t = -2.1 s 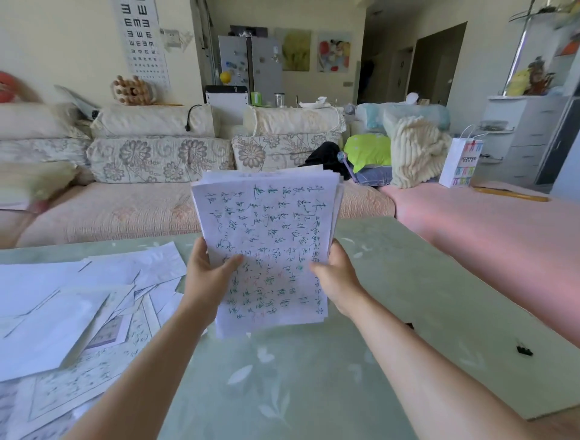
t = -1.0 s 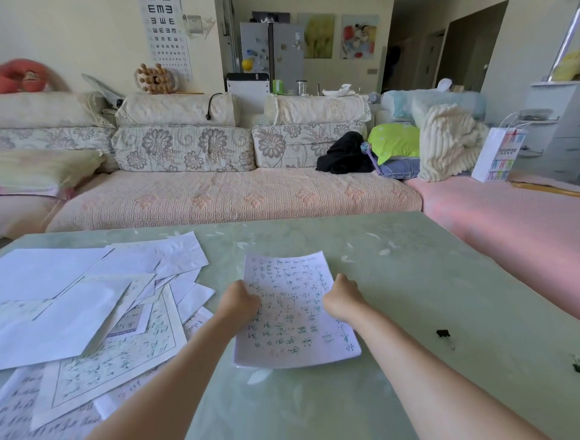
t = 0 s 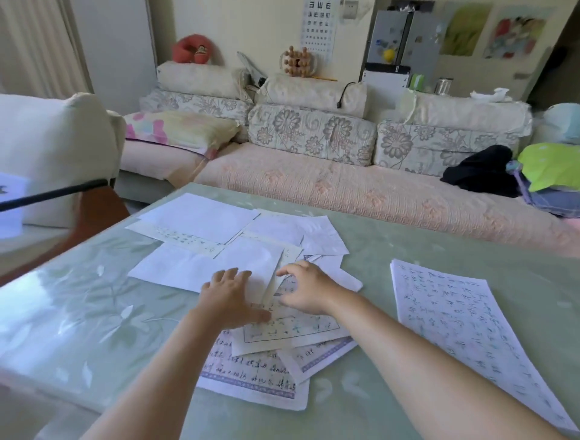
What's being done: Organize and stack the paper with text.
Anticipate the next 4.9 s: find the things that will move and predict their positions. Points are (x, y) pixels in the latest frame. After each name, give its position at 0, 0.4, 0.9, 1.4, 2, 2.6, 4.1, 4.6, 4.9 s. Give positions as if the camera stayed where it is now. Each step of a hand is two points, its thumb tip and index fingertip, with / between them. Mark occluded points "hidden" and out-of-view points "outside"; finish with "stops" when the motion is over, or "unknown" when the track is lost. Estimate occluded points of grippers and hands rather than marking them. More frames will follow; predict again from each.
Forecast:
cream sheets with green handwriting: (217, 265) (236, 259) (244, 258) (262, 249) (276, 287) (308, 316) (308, 316) hidden hidden
bordered sheets with green and red writing: (195, 222) (195, 222) (195, 222) (195, 222) (195, 222) (195, 222) (203, 211) (287, 305) (306, 315)
left hand: (271, 312)/(251, 267) (242, 279)/(246, 267) (242, 282)/(239, 265) (238, 260)/(233, 262) (240, 255)/(239, 253) (222, 269)/(205, 244) (175, 190)/(175, 186) (228, 270)/(223, 274) (252, 286)/(244, 278)
right hand: (281, 296)/(276, 271) (252, 293)/(258, 263) (252, 293)/(259, 263) (276, 252)/(287, 227) (299, 253)/(298, 258) (232, 260)/(240, 236) (255, 218)/(267, 202) (303, 272)/(316, 265) (344, 289)/(337, 283)

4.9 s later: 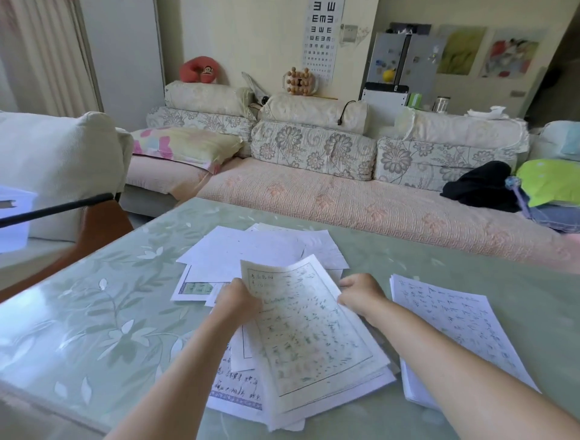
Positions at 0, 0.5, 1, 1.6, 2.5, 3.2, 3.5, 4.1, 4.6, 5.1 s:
bordered sheets with green and red writing: (306, 331) (315, 339) (319, 345) (319, 345) (319, 345) (319, 345) (319, 345) hidden hidden hidden
purple-bordered sheets with black handwriting: (237, 252) (237, 252) (237, 252) (209, 245) (208, 247) (191, 247) (217, 209) (321, 324) (326, 331) (328, 250)
left hand: (253, 301)/(244, 293) (275, 304)/(265, 298) (240, 272)/(236, 258) (221, 277)/(208, 258) (200, 271)/(204, 272) (185, 251)/(186, 223) (180, 224)/(141, 221) (278, 304)/(266, 299) (298, 308)/(288, 307) (290, 242)/(283, 229)
right hand: (344, 305)/(337, 298) (334, 314)/(336, 306) (291, 281)/(292, 261) (229, 272)/(236, 250) (221, 274)/(232, 256) (224, 249)/(220, 257) (251, 207)/(260, 214) (344, 310)/(356, 306) (354, 319)/(360, 313) (357, 269)/(357, 260)

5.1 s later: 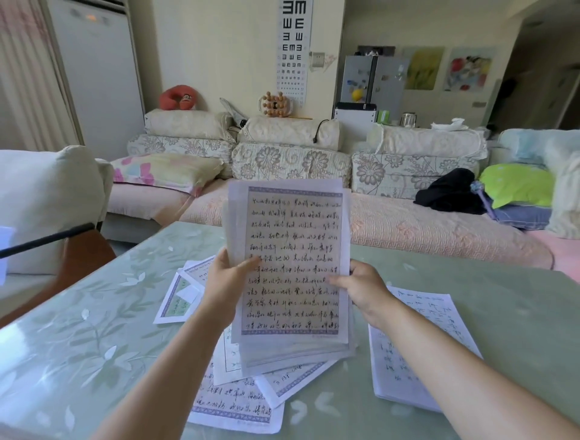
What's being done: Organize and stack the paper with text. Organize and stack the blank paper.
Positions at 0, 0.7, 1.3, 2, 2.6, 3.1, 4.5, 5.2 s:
purple-bordered sheets with black handwriting: (292, 263) (297, 272) (391, 320) (416, 348) (420, 317) stops
paper bunch with creased blank top sheet: (270, 264) (270, 264) (270, 264) (270, 264) (270, 264) (266, 263) (252, 297) (284, 290)
left hand: (260, 259)/(254, 246) (267, 270)/(259, 259) (346, 299)/(348, 297) (387, 320)/(368, 298) (277, 291)/(271, 270) (259, 303)/(252, 283) (200, 300)/(200, 295) (217, 282)/(207, 273)
right hand: (324, 279)/(324, 270) (323, 281)/(327, 261) (441, 318)/(434, 298) (466, 346)/(468, 338) (292, 298)/(302, 276) (252, 286)/(262, 264) (277, 274)/(280, 274) (301, 273)/(314, 271)

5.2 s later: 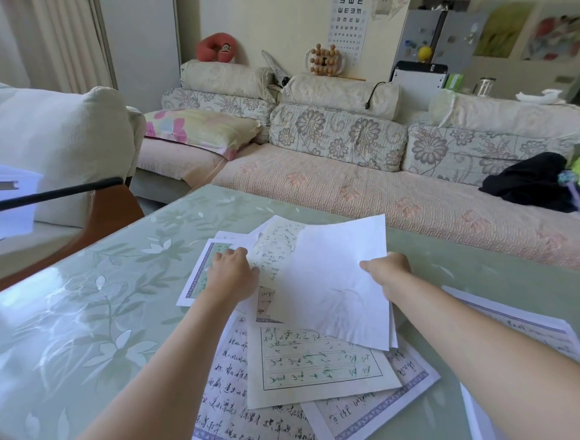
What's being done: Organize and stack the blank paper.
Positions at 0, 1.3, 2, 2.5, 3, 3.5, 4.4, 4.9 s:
paper bunch with creased blank top sheet: (331, 281) (295, 289) (348, 275) (354, 350) (339, 305) (388, 301) (511, 344) (555, 404)
left hand: (254, 264)/(242, 251) (268, 266)/(248, 256) (274, 284)/(283, 293) (281, 297)/(287, 300) (301, 253)/(302, 235) (368, 207)/(325, 162) (426, 310)/(441, 315) (470, 365)/(450, 353)
right hand: (359, 265)/(373, 264) (315, 271)/(325, 269) (381, 256)/(384, 253) (379, 316)/(388, 310) (395, 299)/(391, 282) (434, 276)/(439, 242) (573, 351)/(560, 334) outside

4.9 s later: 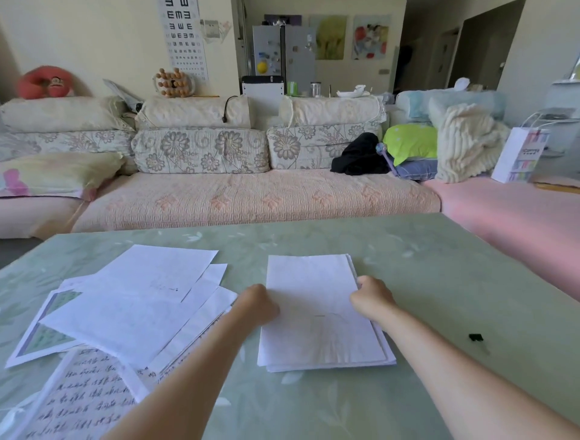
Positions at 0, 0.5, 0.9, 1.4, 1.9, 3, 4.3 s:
paper bunch with creased blank top sheet: (317, 310) (310, 296) stops
paper bunch with ink-specked blank top sheet: (145, 290) (145, 290) (145, 290) (188, 272) (191, 305) (217, 296) (227, 316)
left hand: (271, 308)/(264, 305) (245, 288)/(236, 268) (154, 321)/(134, 291) (131, 352)/(120, 311) (128, 340)/(112, 313) (116, 309)/(119, 297) (107, 323)/(109, 317)
right hand: (357, 299)/(354, 297) (297, 295)/(294, 272) (174, 306)/(177, 283) (171, 298)/(174, 293) (136, 299)/(147, 308) (197, 298)/(202, 292) (220, 308)/(229, 294)

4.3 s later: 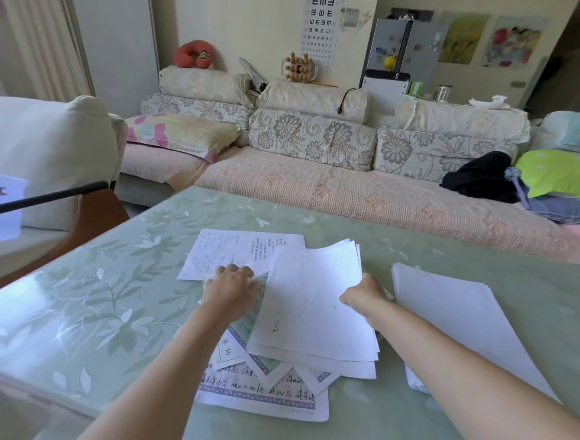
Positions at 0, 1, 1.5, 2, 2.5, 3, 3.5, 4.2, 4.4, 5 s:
paper bunch with ink-specked blank top sheet: (313, 304) (308, 314) (288, 278) (303, 292) (304, 300) (313, 294) (329, 223) (324, 261) (323, 254) (448, 313)
left hand: (253, 279)/(250, 274) (249, 311)/(248, 315) (253, 283)/(243, 275) (237, 278)/(244, 278) (251, 275)/(251, 290) (263, 282)/(263, 280) (288, 210)/(281, 201) (290, 221)/(272, 210) (284, 242)/(287, 226) (380, 289)/(392, 286)
right hand: (349, 299)/(356, 288) (351, 301)/(343, 286) (333, 271)/(338, 269) (338, 291)/(341, 280) (337, 295)/(336, 286) (340, 291)/(340, 278) (373, 237)/(372, 217) (370, 259)/(368, 242) (363, 272)/(357, 252) (496, 317)/(482, 298)

